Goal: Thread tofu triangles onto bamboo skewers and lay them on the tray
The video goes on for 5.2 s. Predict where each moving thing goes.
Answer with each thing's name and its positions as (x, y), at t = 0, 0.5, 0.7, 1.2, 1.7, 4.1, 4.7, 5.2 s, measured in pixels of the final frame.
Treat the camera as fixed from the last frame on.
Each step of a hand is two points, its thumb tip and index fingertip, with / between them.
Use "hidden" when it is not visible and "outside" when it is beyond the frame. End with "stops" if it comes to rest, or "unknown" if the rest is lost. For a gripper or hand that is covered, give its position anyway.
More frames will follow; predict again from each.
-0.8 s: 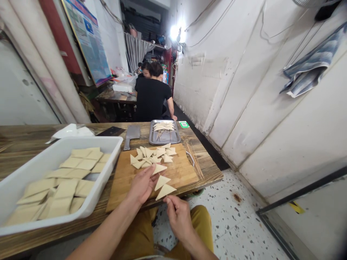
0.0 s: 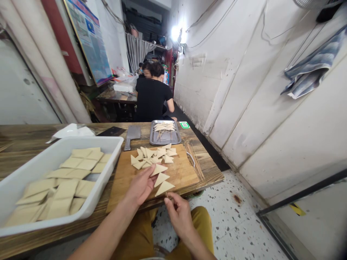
bamboo skewer with three tofu triangles: (162, 179) (162, 179) (165, 176) (165, 178) (164, 176) (170, 126) stops
left hand: (156, 167)/(161, 164) (157, 166)/(161, 163) (162, 170)/(166, 169) (168, 178)/(168, 178) (164, 171)/(166, 172) unknown
right hand: (167, 200)/(163, 200) (170, 200)/(163, 202) (171, 197)/(165, 198) (170, 195)/(164, 197) (170, 195)/(164, 197) (171, 131)/(173, 131) (186, 136)/(189, 137) (199, 162)/(201, 163)

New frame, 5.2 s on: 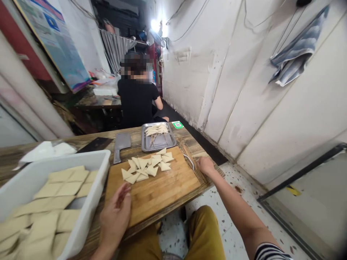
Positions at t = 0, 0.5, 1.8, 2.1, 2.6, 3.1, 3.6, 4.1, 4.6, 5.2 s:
bamboo skewer: hidden hidden (157, 200) (149, 211) (147, 207) (147, 206) (148, 203) (149, 203) (152, 204) (153, 203)
tofu triangle: hidden hidden (137, 186) (137, 186) (137, 186) (138, 187) (140, 188) (140, 191) (145, 191) (147, 191)
left hand: (130, 194)/(127, 184) (169, 169)/(161, 169) (136, 187)/(137, 185) (135, 187)/(136, 185) (135, 186)/(136, 186) (135, 187)/(138, 186) (137, 187)/(138, 186) (139, 189)/(137, 192) (141, 191)/(142, 191) (143, 191)/(146, 188)

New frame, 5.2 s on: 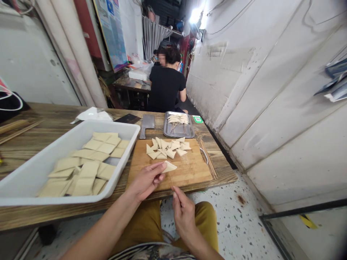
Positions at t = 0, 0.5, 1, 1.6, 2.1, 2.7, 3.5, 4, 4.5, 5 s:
bamboo skewer: (171, 179) (170, 180) (171, 182) (181, 179) (181, 180) (179, 181) (169, 182) (167, 180) (168, 178) (169, 178)
tofu triangle: (170, 167) (169, 167) (169, 172) (181, 181) (181, 182) (179, 184) (172, 188) stops
tofu triangle: hidden hidden hidden hidden (151, 157) (150, 159) (157, 160) (161, 160) (163, 162) (165, 163)
left hand: (168, 165)/(168, 165) (167, 165)/(169, 163) (170, 168)/(169, 168) (158, 160)/(158, 152) (150, 159)/(152, 154) (156, 159)/(147, 157) (158, 161)/(156, 156) (158, 160)/(160, 159) (160, 161)/(162, 160) (162, 162)/(164, 160)
right hand: (175, 196)/(170, 188) (174, 194)/(169, 187) (177, 197)/(170, 193) (184, 191)/(178, 189) (184, 192)/(178, 191) (182, 194)/(176, 192) (176, 199)/(169, 198) stops

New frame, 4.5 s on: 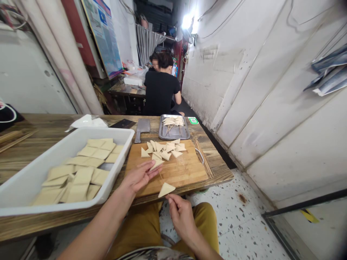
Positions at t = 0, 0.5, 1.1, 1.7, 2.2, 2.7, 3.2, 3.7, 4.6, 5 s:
bamboo skewer: (162, 180) (163, 179) (165, 179) (166, 177) (167, 176) (172, 174) (171, 177) (165, 181) stops
tofu triangle: (166, 189) (167, 188) (168, 186) (168, 184) (169, 181) (173, 179) (173, 182) (167, 186) stops
tofu triangle: (157, 164) (159, 165) (162, 166) (163, 165) (166, 168) (171, 169) (170, 171) (163, 176) stops
tofu triangle: (144, 153) (144, 153) (144, 153) (144, 153) (144, 153) (144, 153) (147, 150) (156, 161) (160, 163) (161, 163)
left hand: (154, 163)/(156, 162) (156, 164)/(158, 162) (160, 165)/(160, 163) (162, 166)/(161, 162) (164, 168)/(164, 165) (148, 155)/(140, 150) (147, 155)/(146, 151) (154, 162)/(156, 159) (156, 162)/(159, 159) (159, 164)/(160, 160)
right hand: (170, 199)/(163, 199) (171, 199)/(163, 197) (172, 197)/(164, 200) (172, 194)/(164, 197) (171, 192)/(164, 196) (176, 188)/(170, 188) (176, 192)/(170, 191) (172, 198)/(165, 199) stops

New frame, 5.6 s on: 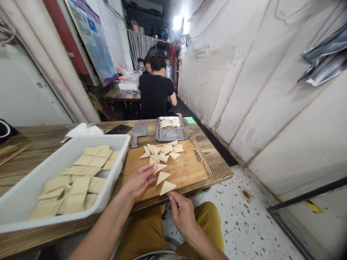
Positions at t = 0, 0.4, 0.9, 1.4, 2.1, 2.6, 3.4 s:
bamboo skewer: (165, 182) (167, 177) (170, 176) (170, 178) (169, 179) (168, 179) (167, 182)
tofu triangle: (167, 187) (169, 181) (172, 181) (171, 184) (170, 184) (169, 185) (169, 187)
tofu triangle: (163, 177) (166, 171) (168, 170) (168, 171) (169, 172) (166, 174) (165, 177)
tofu triangle: (160, 168) (163, 163) (165, 161) (165, 162) (164, 162) (163, 164) (163, 170)
left hand: (159, 168)/(159, 164) (162, 167)/(164, 164) (171, 176)/(173, 174) (168, 170)/(169, 171) (167, 169)/(168, 170) (160, 166)/(164, 165) (162, 166)/(165, 165)
right hand: (172, 197)/(164, 202) (173, 192)/(166, 193) (174, 191)/(168, 191) (174, 193)/(168, 197) (173, 193)/(168, 200) stops

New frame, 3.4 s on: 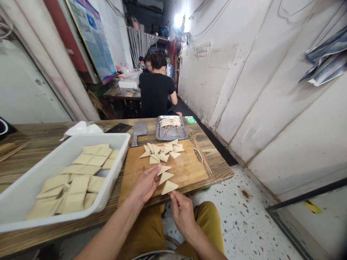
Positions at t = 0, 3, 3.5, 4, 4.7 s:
bamboo skewer: hidden hidden (215, 138) (179, 179) (164, 188)
tofu triangle: hidden hidden (157, 157) (155, 159) (152, 165)
left hand: (163, 166)/(166, 165) (171, 159)/(162, 153) (160, 159)/(158, 153) (159, 163)/(155, 155) (152, 163)/(152, 163)

